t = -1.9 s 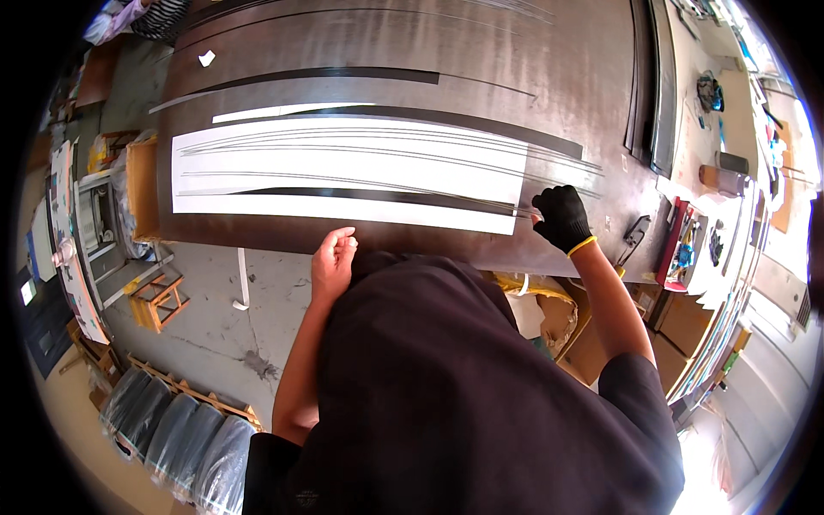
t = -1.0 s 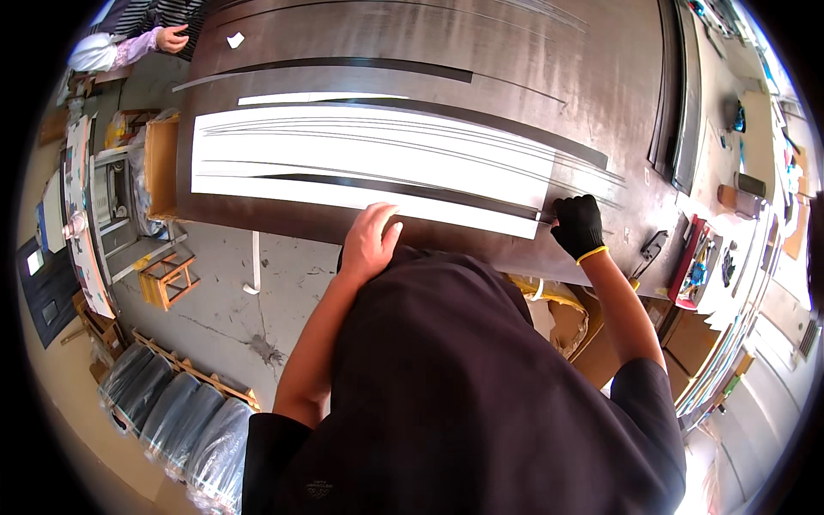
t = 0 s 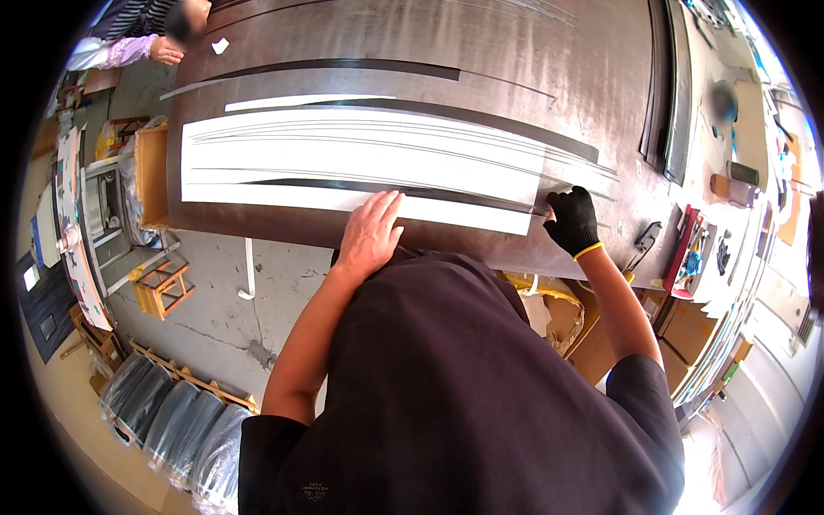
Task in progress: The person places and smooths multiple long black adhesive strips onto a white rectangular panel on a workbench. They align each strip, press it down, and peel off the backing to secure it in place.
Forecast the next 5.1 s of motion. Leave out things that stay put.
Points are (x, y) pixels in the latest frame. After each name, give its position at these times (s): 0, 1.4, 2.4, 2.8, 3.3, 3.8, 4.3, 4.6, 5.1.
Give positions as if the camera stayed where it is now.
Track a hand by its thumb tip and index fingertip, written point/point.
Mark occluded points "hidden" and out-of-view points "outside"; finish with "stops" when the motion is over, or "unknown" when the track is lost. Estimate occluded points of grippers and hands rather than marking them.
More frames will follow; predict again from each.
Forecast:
thin black rod: (399, 179) (399, 179) (404, 158) (400, 155) (396, 155) (400, 186) (389, 192) stops
left hand: (399, 228)/(400, 195) (484, 251)/(510, 220) (488, 250)/(513, 217) (494, 247)/(515, 211) (494, 238)/(514, 211) (494, 228)/(511, 206) (449, 212)/(458, 194) (360, 219)/(359, 206) (313, 216)/(310, 204)
right hand: (553, 214)/(553, 206) (550, 216)/(552, 204) (560, 202)/(566, 193) (561, 197)/(567, 188) (557, 206)/(559, 200) (557, 226)/(558, 212) (560, 230)/(561, 223) (565, 233)/(566, 227) (557, 230)/(556, 224)

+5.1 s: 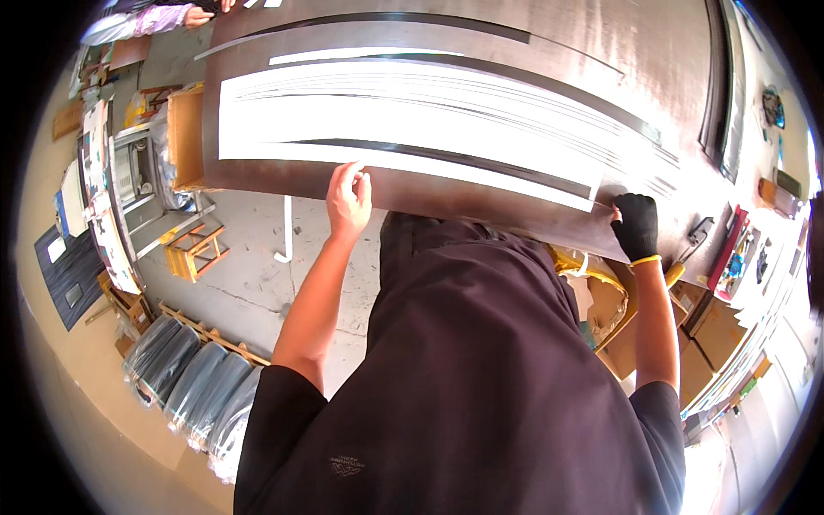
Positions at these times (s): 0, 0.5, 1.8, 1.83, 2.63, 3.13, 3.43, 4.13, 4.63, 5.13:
thin black rod: (448, 162) (445, 163) (433, 173) (433, 172) (420, 168) (427, 168) (433, 169) stops
left hand: (365, 176)/(362, 163) (329, 167)/(324, 156) (341, 160)/(341, 152) (344, 159)/(344, 151) (355, 153)/(353, 148) (347, 151)/(346, 147) (338, 150)/(336, 145) (281, 145)/(280, 142) (224, 150)/(220, 143) (325, 173)/(319, 142)
right hand: (617, 211)/(617, 205) (620, 217)/(620, 201) (372, 179)/(377, 170) (373, 177)/(378, 170) (387, 162)/(395, 154) (419, 163)/(428, 157) (523, 175)/(534, 180) (543, 188)/(551, 182) (424, 198)/(424, 170) (349, 189)/(348, 152)

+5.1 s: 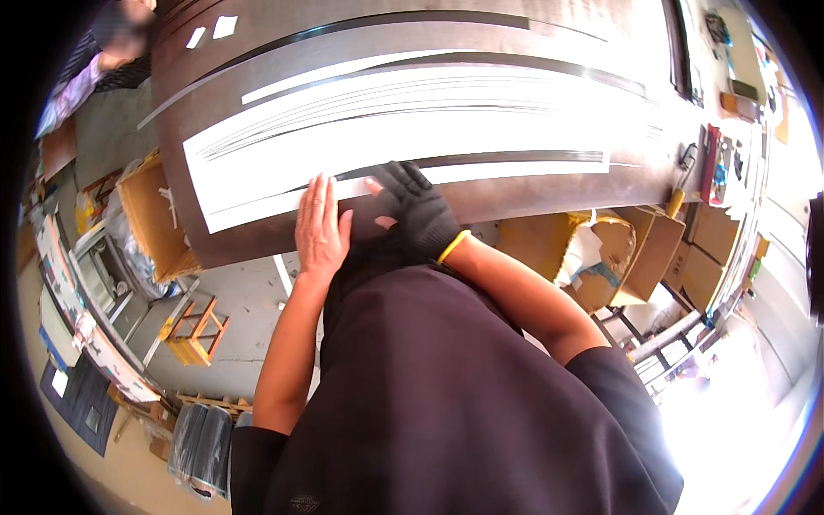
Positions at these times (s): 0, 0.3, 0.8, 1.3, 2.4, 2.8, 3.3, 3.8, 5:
long black adhesive strip: (386, 169) (386, 169) (386, 169) (386, 169) (386, 169) (407, 162) (404, 137) (374, 89) (350, 44)
thin black rod: (431, 157) (431, 157) (431, 157) (431, 157) (431, 157) (443, 153) (449, 125) (421, 79) (387, 37)
thin black rod: (431, 167) (431, 167) (431, 167) (431, 167) (431, 167) (437, 163) (447, 134) (421, 90) (388, 47)
left hand: (347, 209)/(331, 177) (346, 211)/(327, 178) (339, 196)/(322, 167) (343, 213)/(328, 178) (288, 241)/(258, 238) (362, 204)/(348, 195) (320, 178)/(353, 126) (300, 92)/(298, 78) (359, 169)/(342, 164)
right hand: (383, 219)/(373, 180) (533, 187)/(553, 151) (542, 169)/(558, 141) (443, 205)/(445, 162) (615, 173)/(618, 159) (619, 172)/(622, 159) (646, 148)/(652, 145) (628, 112)/(632, 103) (575, 49)/(575, 44)

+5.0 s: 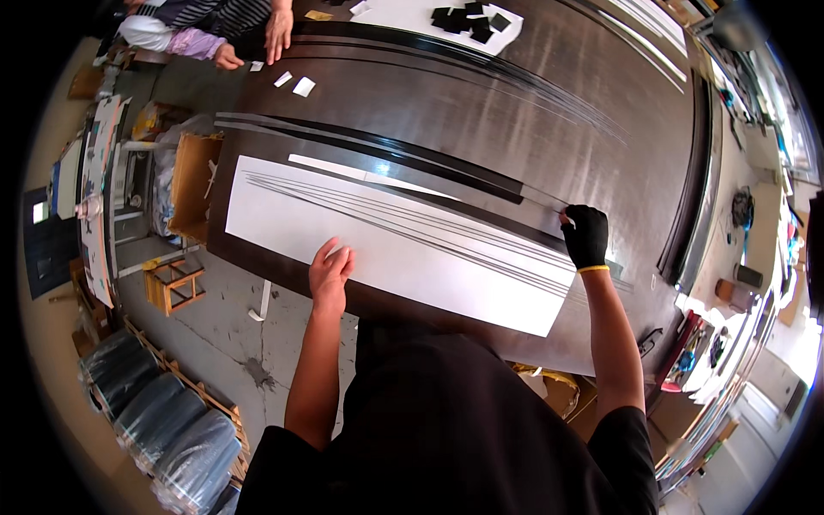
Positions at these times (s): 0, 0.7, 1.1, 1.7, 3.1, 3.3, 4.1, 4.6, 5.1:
thin black rod: (425, 239) (425, 239) (425, 239) (418, 227) (419, 241) (415, 241) (415, 243) (432, 254) (406, 266)
left hand: (344, 252)/(336, 241) (347, 273)/(335, 259) (350, 279)/(343, 258) (374, 299)/(361, 273) (376, 296)/(362, 269) (376, 296)/(362, 269) (374, 297)/(361, 271) stops
right hand: (562, 220)/(565, 215) (582, 251)/(586, 241) (596, 317)/(600, 311) (584, 306)/(588, 304) (604, 322)/(608, 319) (603, 325)/(608, 321) (579, 318)/(584, 306) (588, 318)/(592, 314) (589, 328)/(590, 325)

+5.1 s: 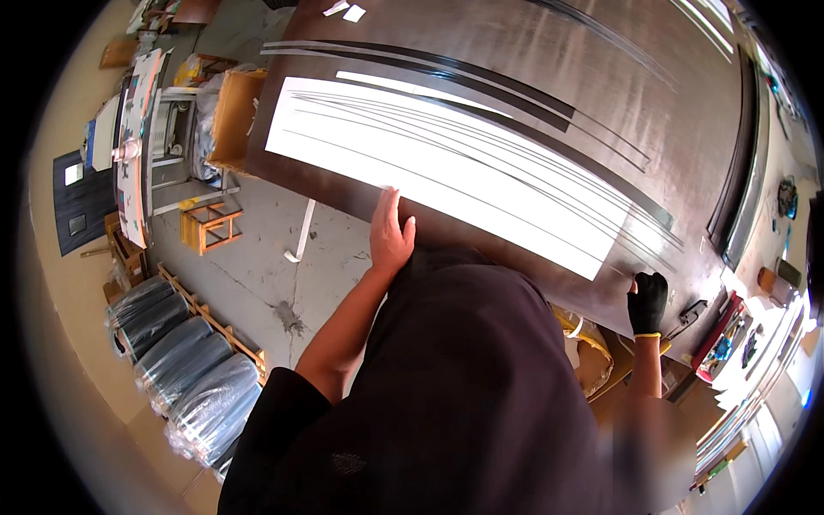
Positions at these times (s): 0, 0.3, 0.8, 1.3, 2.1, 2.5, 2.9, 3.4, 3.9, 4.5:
thin black rod: (451, 188) (448, 188) (451, 189) (473, 200) stops
long black adhesive strip: (515, 125) (515, 125) (515, 125) (515, 125) (515, 125) (515, 125) (515, 125) (525, 138) (530, 141) (553, 148)
left hand: (411, 217)/(397, 190) (411, 219)/(398, 190) (411, 218)/(397, 191) (495, 165)/(500, 128) (538, 178)/(554, 145) stops
right hand: (636, 285)/(637, 280) (633, 275)/(632, 271) (629, 280)/(629, 273) (641, 228)/(643, 217) (661, 227)/(662, 220) (662, 227)/(663, 222) (664, 227)/(662, 222) (661, 227)/(669, 223) (661, 229)/(669, 226) (687, 231)/(692, 227)

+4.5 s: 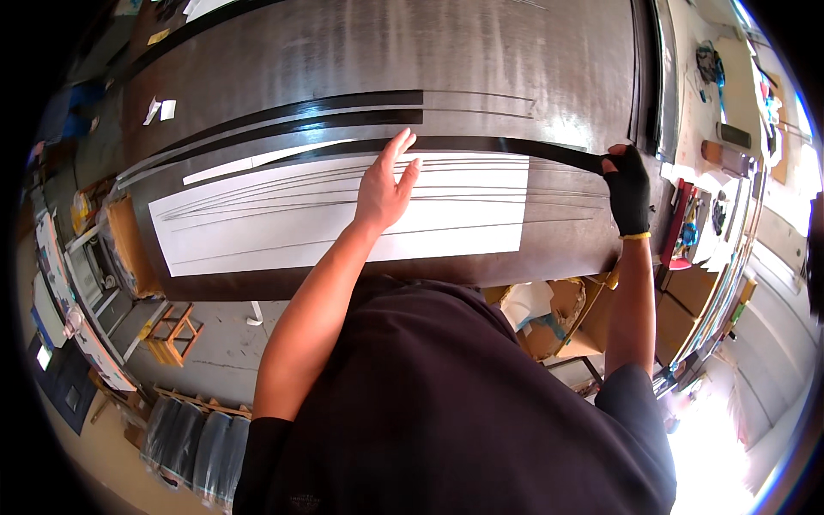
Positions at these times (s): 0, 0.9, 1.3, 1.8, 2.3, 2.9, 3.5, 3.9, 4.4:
long black adhesive strip: (418, 143) (443, 173) (424, 159) (349, 214) (344, 233) (350, 235) (357, 232) (357, 232) (359, 222)
left hand: (419, 162)/(408, 131) (307, 152)/(323, 140) (201, 187)/(205, 174) (178, 247)/(183, 235) (234, 250)/(233, 251) (311, 245)/(305, 248) (314, 246)/(301, 245) (315, 244)/(299, 246) (305, 248)/(299, 245)
right hand: (606, 162)/(610, 155) (721, 218)/(720, 177) (693, 204)/(695, 180) (601, 217)/(600, 199) (548, 235)/(551, 228) (439, 249)/(449, 246) stops

